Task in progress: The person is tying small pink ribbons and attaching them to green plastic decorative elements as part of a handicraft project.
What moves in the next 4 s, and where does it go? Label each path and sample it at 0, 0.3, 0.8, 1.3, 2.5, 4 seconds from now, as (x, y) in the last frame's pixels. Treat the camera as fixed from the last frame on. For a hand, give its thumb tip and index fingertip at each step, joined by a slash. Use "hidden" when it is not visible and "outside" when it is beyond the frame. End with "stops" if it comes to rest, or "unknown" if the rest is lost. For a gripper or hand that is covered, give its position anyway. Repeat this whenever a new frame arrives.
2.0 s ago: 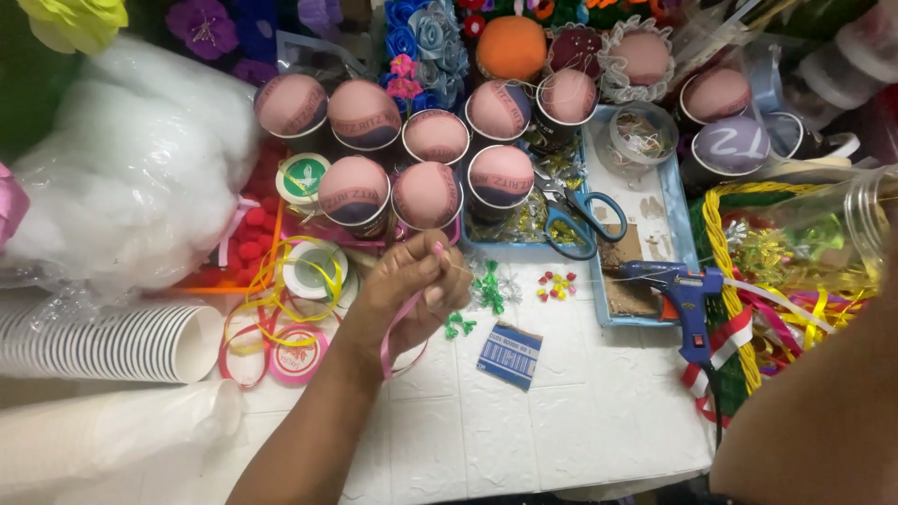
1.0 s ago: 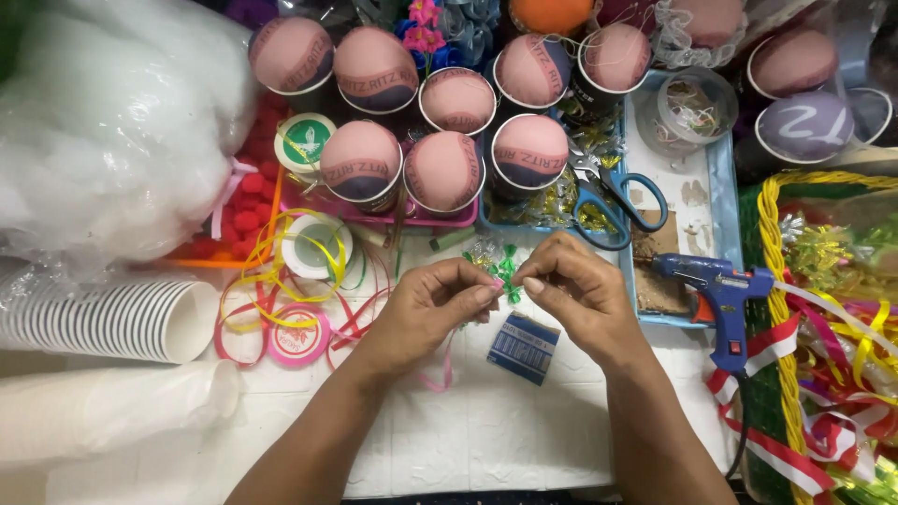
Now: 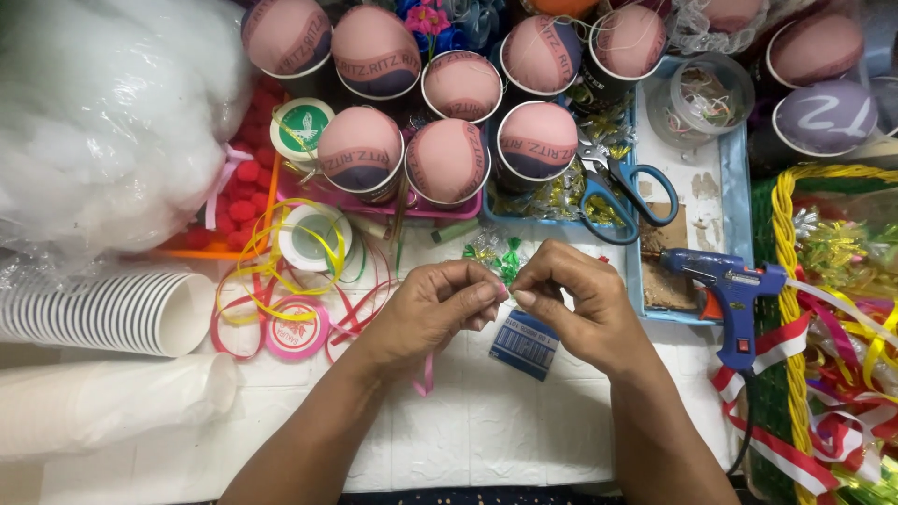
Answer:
needle with white thread: (509, 290) (509, 290) (509, 291) (509, 291) (510, 291) (628, 257)
right hand: (517, 290)/(514, 295) (516, 290)/(512, 293) (516, 290)/(512, 293) (517, 290)/(514, 295) (516, 291)/(513, 294) (758, 223)/(753, 232)

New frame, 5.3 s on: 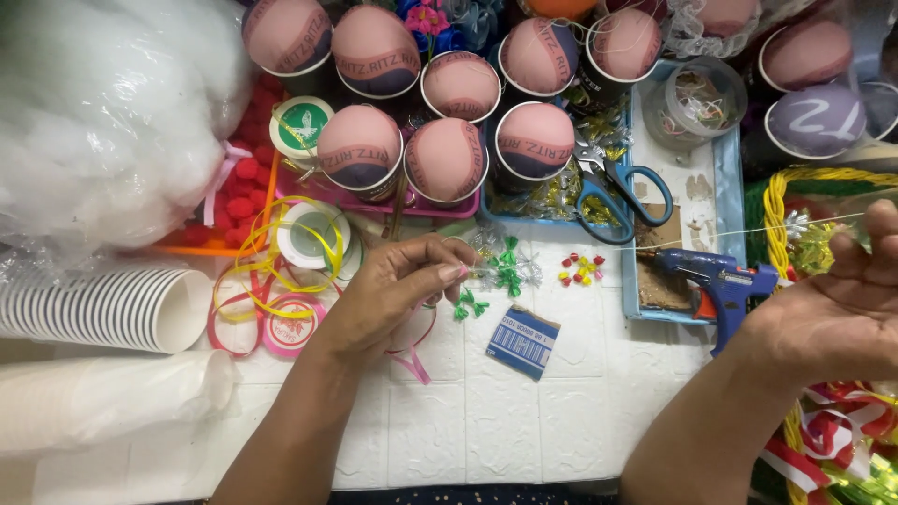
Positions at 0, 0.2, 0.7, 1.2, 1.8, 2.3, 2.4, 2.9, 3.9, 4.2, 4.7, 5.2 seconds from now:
thin pink ribbon: (414, 361) (411, 362) (407, 377) (423, 378) (419, 376) (396, 377) (400, 383) (409, 369) (396, 348) (395, 356) (390, 353) (392, 365)
needle with white thread: (688, 240) (576, 258) (502, 290) (496, 296) (491, 300) (491, 301) (498, 302) (495, 298) (459, 288) (456, 301) (454, 299) (478, 300)
left hand: (460, 272)/(457, 285) (463, 293)/(469, 301) (479, 321)/(485, 324) (489, 322)/(493, 319) (474, 299)/(482, 303) (455, 319)/(462, 326) (468, 327)/(474, 333) (467, 301)/(473, 305) (441, 284)/(447, 291) (444, 292)/(447, 302) (441, 292)/(444, 300) (454, 302)/(457, 306)
right hand: outside/(879, 239) (721, 246)/(713, 251) (544, 273)/(533, 274) (497, 276)/(491, 268) (503, 307)/(499, 311) (519, 280)/(522, 291) (514, 281)/(518, 292) (508, 283)/(509, 292) (559, 316)/(528, 306) outside (568, 331)/(541, 288) (505, 296)/(500, 287)

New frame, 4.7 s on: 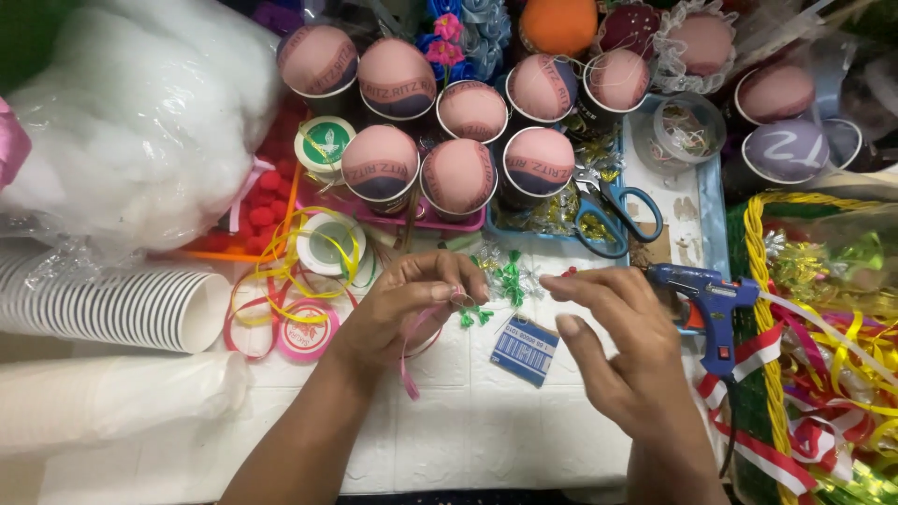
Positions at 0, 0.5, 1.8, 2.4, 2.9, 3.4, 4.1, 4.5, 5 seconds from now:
thin pink ribbon: (404, 348) (406, 360) (417, 340) (406, 332) stops
needle with white thread: (464, 299) (485, 302) (480, 289) (481, 272) (493, 281) (493, 275) (491, 266) (490, 267) (481, 274)
left hand: (452, 292)/(454, 300) (465, 301)/(467, 306) (467, 276)/(475, 279) (446, 259)/(454, 263) (461, 267)/(467, 270) (454, 265)/(461, 269) (449, 264)/(457, 267) (453, 265)/(460, 267) (457, 264)/(464, 265)
right hand: (569, 328)/(543, 290) (509, 299)/(505, 290) (493, 300)/(488, 313) (501, 275)/(488, 298) (507, 291)/(510, 300) (515, 272)/(508, 295) (507, 265)/(516, 272) (502, 265)/(514, 269) (496, 272)/(488, 269)

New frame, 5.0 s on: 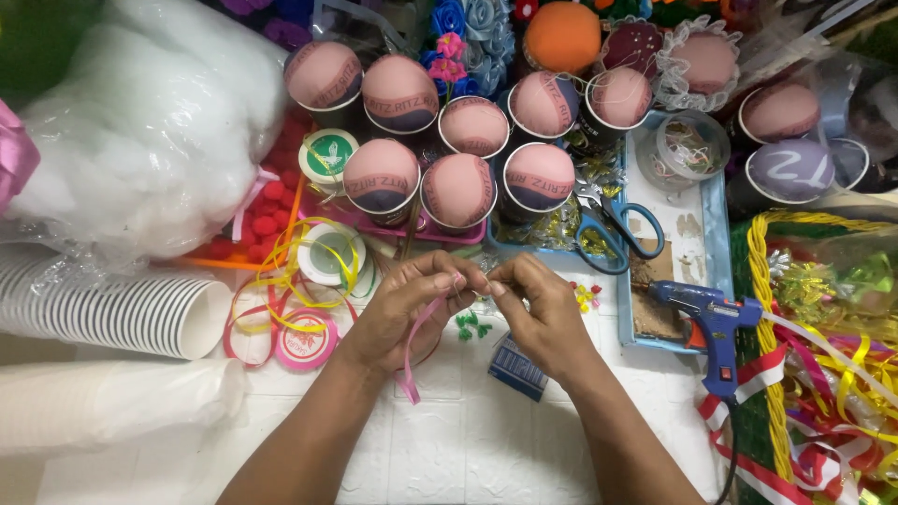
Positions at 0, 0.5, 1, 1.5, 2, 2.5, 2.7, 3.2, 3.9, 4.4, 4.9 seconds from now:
thin pink ribbon: (407, 348) (408, 330) (402, 330) (388, 331) (370, 331) (382, 357) (407, 363) (408, 363) (420, 389) (428, 385) (421, 370)
needle with white thread: (480, 288) (487, 264) (512, 267) (469, 304) (445, 282) (563, 307) (585, 316) (643, 318) (513, 329) (504, 329) (495, 289)
blue cardboard square with barcode: (521, 366) (521, 366) (521, 366) (510, 370) (514, 369) (520, 368) (520, 368) (520, 368) (520, 368) (507, 372) (486, 347)
left hand: (455, 277)/(462, 278) (434, 264)/(444, 262) (428, 267)/(440, 265) (402, 263)/(414, 266) (384, 258)/(396, 261) (412, 251)/(419, 251) (433, 255)/(439, 256) (433, 257)/(442, 259) (503, 318)/(507, 319) (499, 323)/(496, 331) (479, 286)/(482, 287)
right hand: (495, 285)/(487, 282) (531, 279)/(519, 288) (611, 261)/(588, 250) (517, 355)/(515, 352) (469, 319)/(468, 312) (708, 367)/(695, 379) (741, 385)/(730, 403) (897, 439)/outside (556, 370)/(566, 340) (514, 379)/(525, 345) (510, 325)/(511, 292)

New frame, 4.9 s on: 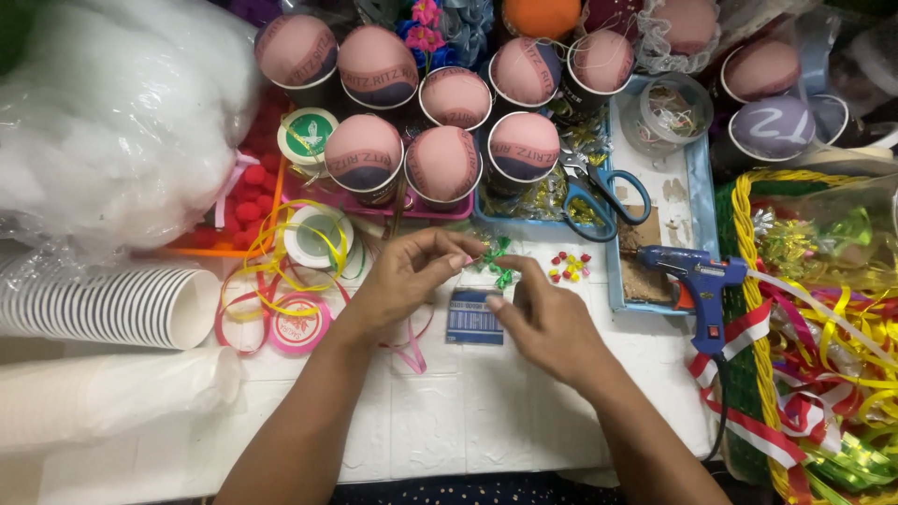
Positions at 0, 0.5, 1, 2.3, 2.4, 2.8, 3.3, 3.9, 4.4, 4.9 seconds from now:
thin pink ribbon: (414, 346) (415, 359) (424, 364) (393, 336) (394, 336) (391, 343) (398, 349) (398, 339) stops
needle with white thread: (483, 262) (509, 285) (516, 297) (465, 272) (466, 272) (468, 275) (473, 278) (498, 234) (457, 247) (454, 255)
left hand: (466, 259)/(470, 261) (487, 297)/(490, 302) (501, 311)/(502, 313) (453, 277)/(460, 283) (452, 277)/(460, 282) (460, 276)/(468, 281) (462, 276)/(468, 277) (443, 246)/(450, 241) (445, 242)/(454, 239) (429, 224)/(434, 219)
right hand: (500, 297)/(499, 265) (617, 189)/(529, 184) (620, 199)/(544, 193) (488, 274)/(470, 263) (478, 275)/(461, 266) (477, 269)/(469, 275) (487, 271)/(473, 262) (555, 230)/(540, 238) (481, 276)/(473, 282) (482, 303)/(479, 317)

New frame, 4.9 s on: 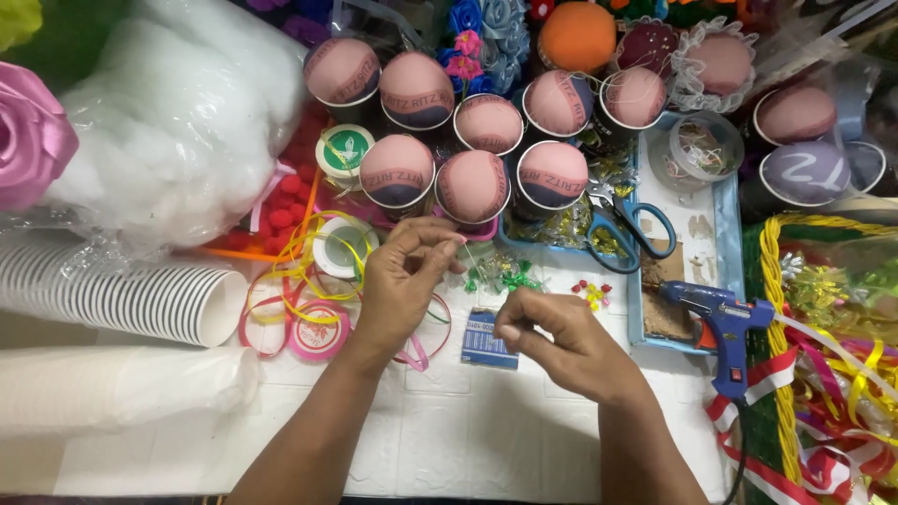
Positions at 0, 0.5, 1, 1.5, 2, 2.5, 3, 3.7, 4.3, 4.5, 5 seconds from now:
thin pink ribbon: (417, 348) (416, 342) (543, 197) (552, 187) (548, 191) (545, 193) (533, 193) (528, 189) (532, 191) stops
needle with white thread: (480, 276) (463, 246) (571, 178) (552, 199) (546, 200) (543, 204) (544, 168) (537, 168) (560, 152) (548, 160) (539, 179)
left hand: (457, 244)/(462, 239) (441, 236)/(449, 230) (531, 200)/(541, 193) (543, 188)/(551, 185) (540, 194)/(546, 192) (543, 202)/(546, 197) (525, 193)/(529, 208) (525, 192)/(529, 204) (526, 190)/(528, 197) stops
right hand: (504, 326)/(500, 339) (570, 342)/(558, 347) (651, 184)/(621, 154) (565, 187)/(557, 188) (554, 187)/(554, 193) (560, 188)/(569, 204) (550, 182)/(548, 187) (554, 180)/(537, 189) (564, 177)/(545, 172) (555, 182)/(548, 191) (551, 187)/(547, 196)

